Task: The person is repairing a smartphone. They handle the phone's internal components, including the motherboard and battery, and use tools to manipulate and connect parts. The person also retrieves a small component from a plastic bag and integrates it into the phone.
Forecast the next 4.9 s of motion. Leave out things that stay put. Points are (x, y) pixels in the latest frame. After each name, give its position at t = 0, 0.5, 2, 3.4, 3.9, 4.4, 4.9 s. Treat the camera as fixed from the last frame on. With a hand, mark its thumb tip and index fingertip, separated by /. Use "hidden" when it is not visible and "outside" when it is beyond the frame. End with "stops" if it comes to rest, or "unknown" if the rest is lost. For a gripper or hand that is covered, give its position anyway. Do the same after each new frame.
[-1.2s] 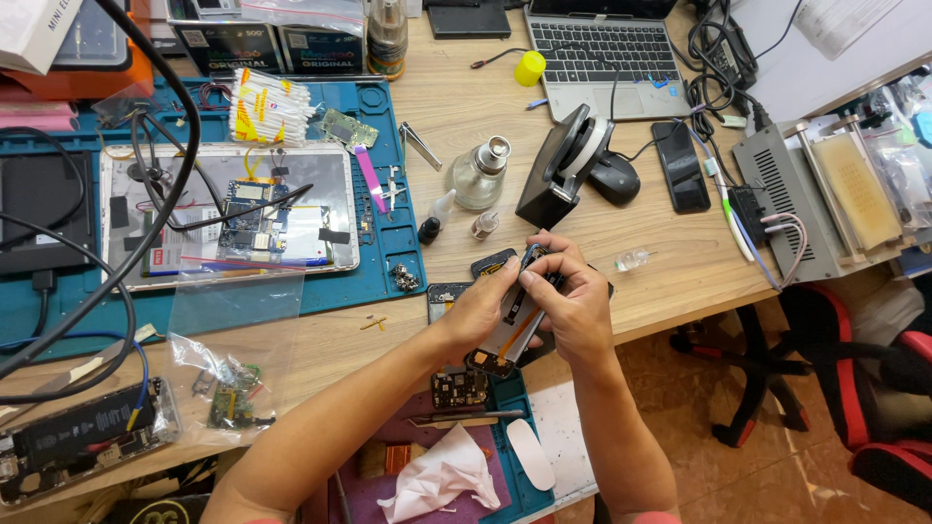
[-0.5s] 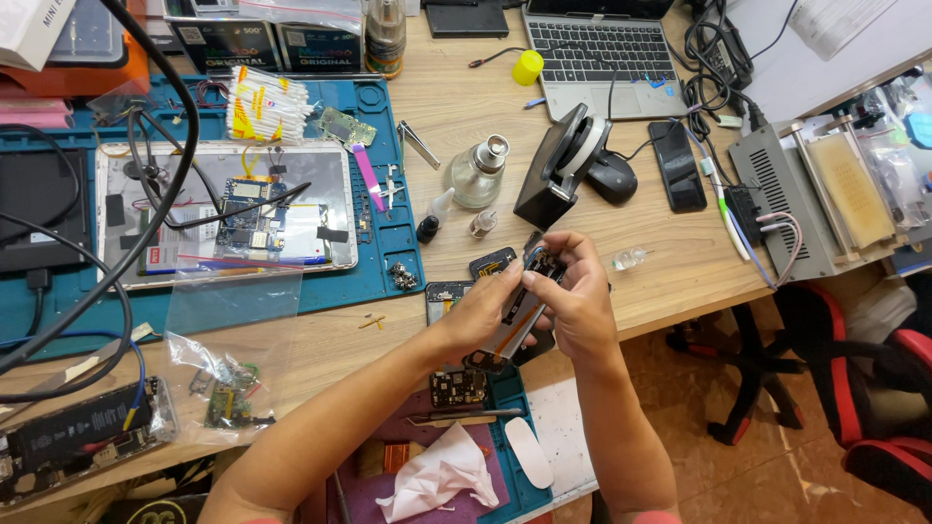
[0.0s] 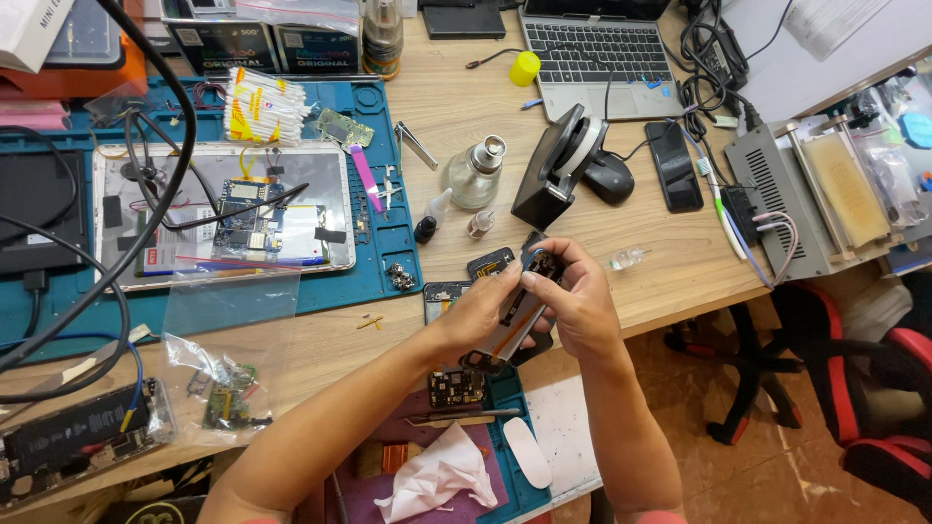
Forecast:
opened smartphone chassis with orange flex cable: (514, 311) (515, 313) (510, 314) (526, 324) (530, 318) (525, 327) (523, 330)
left hand: (522, 261)/(545, 299) (522, 263)/(543, 301) (519, 261)/(546, 299) (526, 298)/(538, 274) (529, 290)/(547, 280) stops
right hand: (523, 276)/(534, 251) (525, 280)/(533, 255) (531, 272)/(536, 240) (548, 275)/(541, 281) (556, 276)/(548, 278) (558, 283)/(548, 286) (559, 286)/(545, 293)

